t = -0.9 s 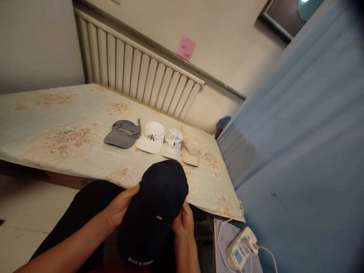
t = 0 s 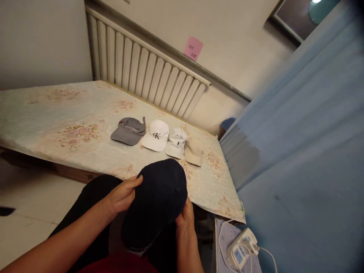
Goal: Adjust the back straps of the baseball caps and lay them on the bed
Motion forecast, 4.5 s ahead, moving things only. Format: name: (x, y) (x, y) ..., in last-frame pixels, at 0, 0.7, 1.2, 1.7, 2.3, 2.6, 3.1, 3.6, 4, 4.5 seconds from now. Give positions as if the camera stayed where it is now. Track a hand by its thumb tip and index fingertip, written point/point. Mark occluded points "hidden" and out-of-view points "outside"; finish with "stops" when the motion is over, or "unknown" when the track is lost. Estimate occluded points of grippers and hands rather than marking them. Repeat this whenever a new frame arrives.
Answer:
navy baseball cap: (155, 201) (157, 214) (157, 223) (150, 236) (146, 239) (148, 231) (150, 227) (151, 223) (155, 219) (159, 203)
left hand: (145, 178)/(155, 175) (149, 191)/(158, 189) (150, 197)/(155, 203) (156, 206)/(151, 215) (163, 207)/(156, 216) (157, 200)/(148, 210) (161, 194)/(152, 203) (153, 190)/(143, 196) (147, 183)/(142, 193) (142, 177)/(150, 177)
right hand: (180, 188)/(178, 184) (183, 192)/(180, 196) (180, 197)/(181, 199) (169, 212)/(170, 211) (159, 208)/(160, 214) (166, 205)/(168, 210) (165, 197)/(168, 203) (173, 202)/(176, 205) (182, 194)/(183, 198) (184, 183)/(182, 183)

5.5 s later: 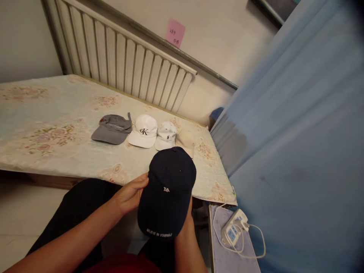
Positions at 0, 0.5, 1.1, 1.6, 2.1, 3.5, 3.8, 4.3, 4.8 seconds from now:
navy baseball cap: (167, 191) (174, 208) (154, 171) (147, 172) (151, 184) (146, 193) (146, 193) (148, 188) (149, 187)
left hand: (152, 182)/(158, 172) (162, 194)/(167, 190) (149, 167)/(149, 159) (154, 166)/(153, 167) (138, 178)/(143, 176) (130, 167)/(131, 167) (136, 185)/(136, 186) (146, 172)/(145, 172) unknown

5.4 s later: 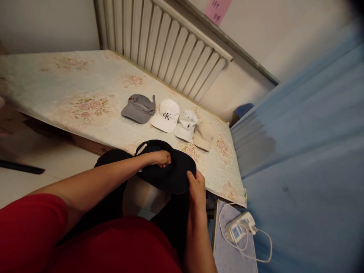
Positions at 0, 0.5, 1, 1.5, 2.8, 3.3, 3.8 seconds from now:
navy baseball cap: (167, 168) (167, 167) (166, 167) (167, 166) (166, 170) (169, 155) (175, 160)
left hand: (168, 165)/(169, 165) (168, 158)/(168, 158) (166, 156)/(168, 155) (168, 180)/(168, 178) (172, 157)/(173, 157) (167, 146)/(168, 148) (166, 150)/(166, 147)
right hand: (189, 171)/(186, 166) (189, 172)/(186, 167) (188, 172)/(186, 166) (188, 171)/(185, 166) (188, 172)/(184, 165) (173, 185)/(175, 173) (188, 180)/(181, 178)

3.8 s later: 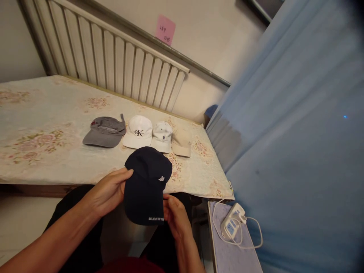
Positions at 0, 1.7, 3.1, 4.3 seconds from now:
navy baseball cap: (147, 182) (176, 157) stops
left hand: (136, 174)/(137, 171) (166, 160)/(165, 157) (107, 151)/(105, 151) (105, 140)/(104, 137)
right hand: (169, 197)/(163, 196) (186, 168)/(186, 165) (149, 174)/(144, 175) (150, 173)/(145, 175)

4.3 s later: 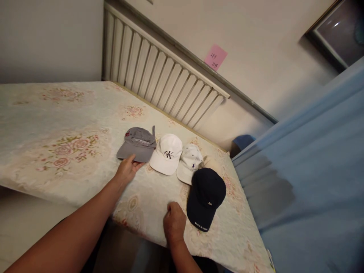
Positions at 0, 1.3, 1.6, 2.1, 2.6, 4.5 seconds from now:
gray baseball cap: (137, 145) (127, 150) (123, 166) (117, 194) (132, 209) (160, 219)
left hand: (136, 155)/(136, 152) (130, 161)/(129, 157) (125, 182)/(126, 177) (120, 219)/(123, 213) (143, 241)/(142, 237) (150, 268)/(154, 263)

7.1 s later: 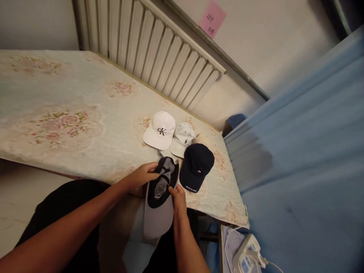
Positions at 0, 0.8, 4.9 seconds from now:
gray baseball cap: (160, 195) (155, 171) (158, 177)
left hand: (161, 177)/(165, 172) (151, 156)/(156, 152) (154, 149)/(159, 149)
right hand: (169, 187)/(169, 183) (169, 171)/(170, 170) (185, 168)/(174, 165)

